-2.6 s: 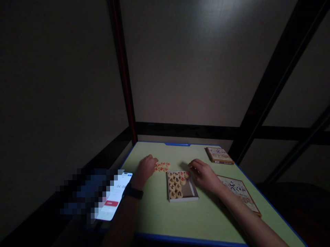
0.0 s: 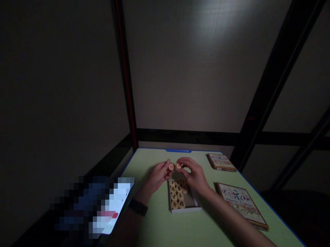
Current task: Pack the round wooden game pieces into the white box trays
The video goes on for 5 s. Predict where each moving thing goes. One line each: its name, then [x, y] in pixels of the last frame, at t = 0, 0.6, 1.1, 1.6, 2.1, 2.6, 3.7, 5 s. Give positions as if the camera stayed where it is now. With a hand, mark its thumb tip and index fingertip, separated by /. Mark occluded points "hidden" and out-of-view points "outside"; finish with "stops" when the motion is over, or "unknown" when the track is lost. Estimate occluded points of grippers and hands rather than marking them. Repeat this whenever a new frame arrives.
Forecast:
round wooden game piece: [178, 165] hidden hidden [190, 189] [184, 188] [184, 188] hidden hidden
round wooden game piece: hidden hidden hidden hidden [152, 178] hidden [149, 175] [181, 178]
round wooden game piece: hidden hidden hidden hidden hidden hidden [152, 173] [183, 177]
left hand: [172, 161]/[172, 168] [174, 164]/[171, 173] [169, 157]/[173, 167] [166, 155]/[169, 167] [151, 155]/[152, 163] [148, 185]/[152, 183] [146, 176]/[149, 178] [181, 176]/[181, 173]
right hand: [178, 168]/[175, 165] [176, 177]/[170, 172] [192, 192]/[189, 193] [193, 190]/[190, 189] [193, 190]/[189, 188] [170, 172]/[164, 171] [154, 180]/[153, 180] [182, 182]/[181, 176]

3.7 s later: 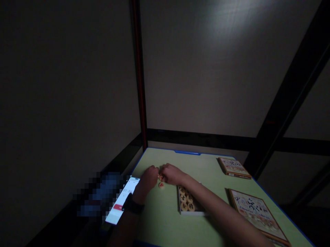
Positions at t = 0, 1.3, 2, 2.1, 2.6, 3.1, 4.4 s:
round wooden game piece: [158, 174] [192, 180] [193, 183] [195, 183] hidden hidden hidden
round wooden game piece: [161, 173] [194, 179] [194, 181] [195, 181] [195, 191] [195, 201] [197, 200]
left hand: [155, 175]/[158, 177] [192, 178]/[191, 175] [195, 181]/[193, 174] [193, 178]/[191, 172] [161, 158]/[162, 160] [159, 159]/[161, 160] [170, 168]/[171, 168]
right hand: [163, 179]/[162, 180] [193, 184]/[192, 178] [193, 184]/[191, 178] [195, 184]/[192, 179] [200, 201]/[192, 199] [201, 203]/[194, 201] [177, 169]/[174, 168]

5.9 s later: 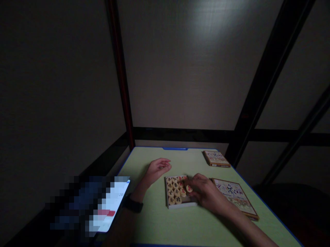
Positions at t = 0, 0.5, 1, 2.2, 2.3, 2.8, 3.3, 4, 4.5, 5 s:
round wooden game piece: [150, 183] [150, 183] hidden [152, 168] [155, 165] [164, 167] [169, 171] [171, 172] [185, 187] hidden
round wooden game piece: hidden hidden [158, 170] [160, 166] [160, 165] [166, 166] [171, 170] [173, 171] [186, 186] [193, 195]
left hand: [173, 167]/[170, 163] [167, 162]/[165, 160] [151, 185]/[150, 177] [152, 169]/[153, 170] [156, 169]/[156, 167] [166, 169]/[166, 166] [169, 170]/[172, 165] [172, 172]/[173, 168] [180, 181]/[178, 174] [167, 161]/[165, 162]
right hand: [189, 191]/[183, 185] [191, 197]/[186, 190] [184, 181]/[181, 176] [163, 168]/[158, 169] [163, 168]/[157, 168] [166, 170]/[163, 164] [169, 174]/[169, 171] [171, 175]/[171, 173] [185, 190]/[181, 187] [196, 201]/[191, 198]

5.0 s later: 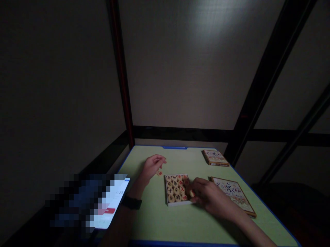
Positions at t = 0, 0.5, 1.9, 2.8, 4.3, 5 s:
printed orange-edged box lid: [232, 195] [232, 195] [232, 195] [232, 195] [232, 195] [213, 181]
round wooden game piece: hidden [155, 173] [154, 158] [175, 172] hidden hidden
round wooden game piece: [160, 173] [160, 173] [176, 172] [181, 172] hidden hidden
left hand: [166, 159]/[165, 160] [157, 178]/[159, 172] [158, 158]/[157, 155] [180, 178]/[175, 172] [172, 174]/[172, 177] [172, 167]/[171, 177]
right hand: [195, 199]/[190, 196] [192, 200]/[188, 192] [178, 174]/[173, 175] [182, 181]/[176, 172] [198, 196]/[195, 189] [216, 196]/[205, 175]

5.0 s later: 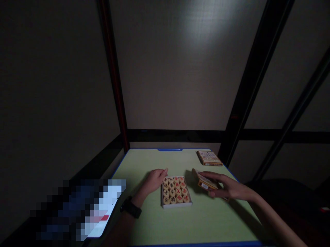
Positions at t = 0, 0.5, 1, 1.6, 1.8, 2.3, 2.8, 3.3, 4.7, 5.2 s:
printed orange-edged box lid: [206, 180] [175, 184] [175, 180] [172, 174] [175, 178] [175, 191] [176, 191] [176, 191] [209, 154] [193, 167]
closed Chinese chess box: [209, 158] [209, 158] [209, 158] [209, 158] [209, 158] [209, 158] [209, 158] [209, 158] [209, 162] [193, 179]
left hand: [167, 169]/[166, 179] [165, 168]/[162, 178] [162, 169]/[160, 178] [158, 166]/[159, 177] [163, 168]/[162, 180] [164, 172]/[166, 177] [176, 191]/[174, 178] [162, 189]/[157, 179] [173, 185]/[174, 180] [185, 188]/[178, 171]
right hand: [210, 195]/[199, 175] [174, 203]/[167, 182] [172, 192]/[165, 181] [169, 172]/[169, 179] [173, 178]/[172, 181] [178, 188]/[171, 185] [176, 199]/[171, 182] [184, 188]/[182, 182] [212, 153]/[214, 154] [195, 162]/[198, 160]

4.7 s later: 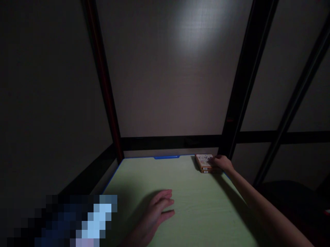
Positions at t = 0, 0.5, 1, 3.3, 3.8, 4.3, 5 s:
printed orange-edged box lid: [207, 161] [191, 176] [176, 192] [175, 190] [175, 186] [174, 174] [178, 176]
closed Chinese chess box: [208, 169] [192, 189] [176, 213] [176, 209] [176, 204] [175, 190] [179, 191]
left hand: [169, 200]/[171, 193] [182, 202]/[174, 182] [170, 224]/[165, 177] unknown
right hand: [210, 159]/[212, 160] [193, 171]/[195, 168] [185, 213]/[181, 178] outside [180, 191]/[180, 183] [183, 173]/[185, 184] [184, 176]/[186, 184]

